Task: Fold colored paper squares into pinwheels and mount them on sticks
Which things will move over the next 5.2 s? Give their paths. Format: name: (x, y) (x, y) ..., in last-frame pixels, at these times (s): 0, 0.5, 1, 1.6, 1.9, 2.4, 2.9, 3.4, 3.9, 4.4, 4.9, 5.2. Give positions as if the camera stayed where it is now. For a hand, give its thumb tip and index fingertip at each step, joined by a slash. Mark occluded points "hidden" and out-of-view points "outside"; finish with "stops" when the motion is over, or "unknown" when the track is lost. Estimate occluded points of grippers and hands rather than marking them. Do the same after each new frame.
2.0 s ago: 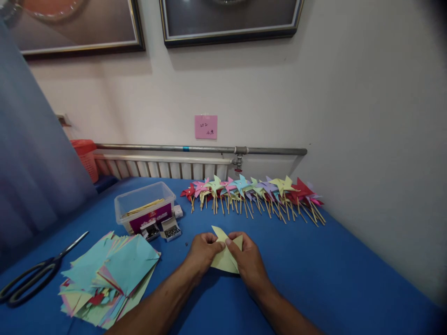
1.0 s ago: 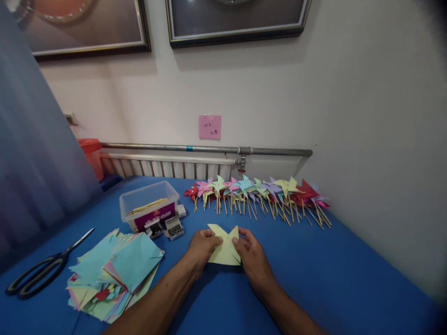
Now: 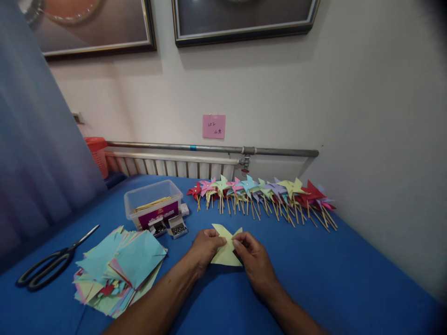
pale yellow paper pinwheel: (227, 246) (230, 247) (230, 248) (230, 247) (230, 247) (231, 248) (230, 248) (231, 248) (230, 249) (229, 250) (224, 239) (223, 237)
right hand: (233, 238)/(233, 244) (234, 238)/(236, 246) (234, 239)/(236, 244) (234, 240)/(237, 242) (235, 239)/(238, 241) (235, 240)/(238, 241) (234, 240)/(238, 240) (235, 239)/(239, 239) (233, 239)/(238, 239) (232, 240)/(237, 239) (230, 249)/(230, 230) (224, 255)/(223, 245)

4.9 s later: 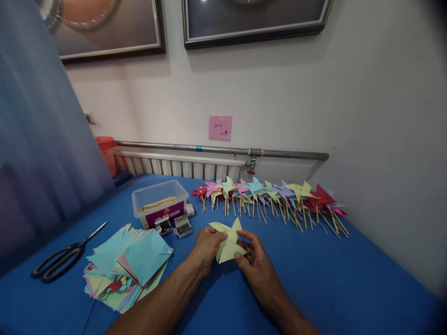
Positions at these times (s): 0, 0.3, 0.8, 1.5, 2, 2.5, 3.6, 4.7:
pale yellow paper pinwheel: (230, 241) (229, 239) (234, 239) (236, 241) (237, 243) (237, 242) (234, 241) (237, 246)
left hand: (229, 234)/(224, 235) (229, 234)/(226, 233) (233, 237)/(231, 240) (235, 241)/(231, 243) stops
right hand: (236, 251)/(236, 232) (230, 257)/(229, 247) (238, 242)/(238, 252) (239, 245)/(244, 256) (240, 246)/(244, 256) (239, 245)/(244, 255) (240, 242)/(244, 245) (238, 242)/(233, 237)

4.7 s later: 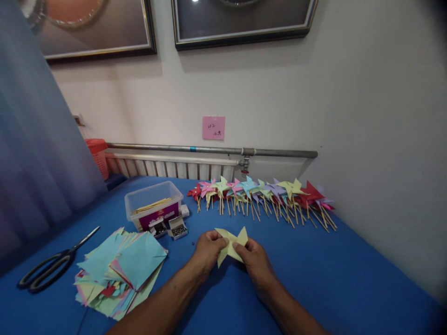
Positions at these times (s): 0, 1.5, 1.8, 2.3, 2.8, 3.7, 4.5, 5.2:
pale yellow paper pinwheel: (231, 245) (238, 239) stops
left hand: (231, 240)/(225, 244) (227, 226)/(226, 242) (229, 234)/(225, 245) (215, 225)/(212, 231) (192, 227)/(192, 232) (192, 239)/(193, 241) (202, 243)/(206, 248) (201, 241)/(204, 246)
right hand: (231, 240)/(228, 236) (238, 237)/(237, 239) (235, 238)/(233, 238) (238, 234)/(237, 233) (241, 233)/(239, 231) (240, 234)/(238, 233) stops

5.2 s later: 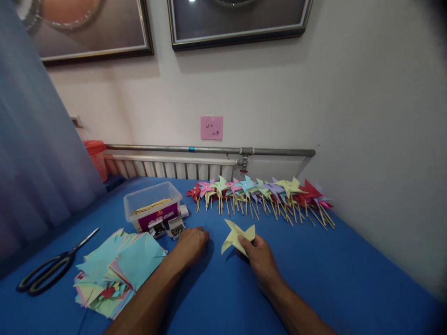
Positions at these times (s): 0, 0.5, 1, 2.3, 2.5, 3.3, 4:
left hand: (201, 241)/(203, 246) (204, 243)/(207, 245) (206, 243)/(209, 247) (231, 240)/(230, 243) (233, 241)/(229, 243) (233, 241)/(227, 241) (233, 241)/(227, 240)
right hand: (238, 233)/(235, 234) (238, 233)/(235, 234) (238, 233)/(235, 234) (231, 236)/(229, 236) (231, 237)/(228, 236) (231, 238)/(228, 239) (230, 239)/(229, 240)

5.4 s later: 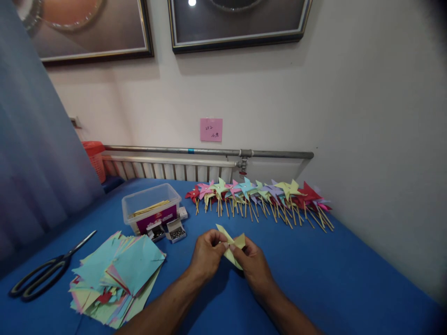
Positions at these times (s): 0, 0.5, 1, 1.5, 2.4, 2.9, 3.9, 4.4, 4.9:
left hand: (230, 243)/(226, 243) (232, 243)/(226, 242) (232, 243)/(225, 244) (232, 246)/(225, 247) (231, 245)/(225, 247) (231, 244)/(225, 248) (172, 197)/(173, 198) (162, 199)/(158, 202) (162, 190)/(160, 195)

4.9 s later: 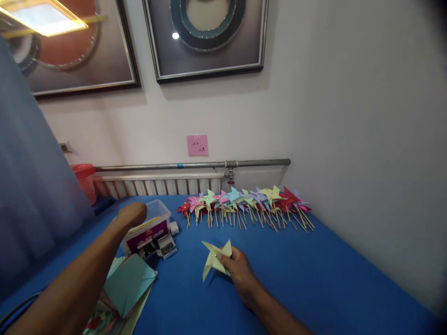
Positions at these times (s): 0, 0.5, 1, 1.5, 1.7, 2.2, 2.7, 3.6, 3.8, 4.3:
thin wooden stick: hidden (195, 236) (208, 252) (210, 254) stops
left hand: (152, 207)/(150, 212) (196, 238)/(197, 240) (208, 254)/(210, 258) (211, 259)/(212, 264) stops

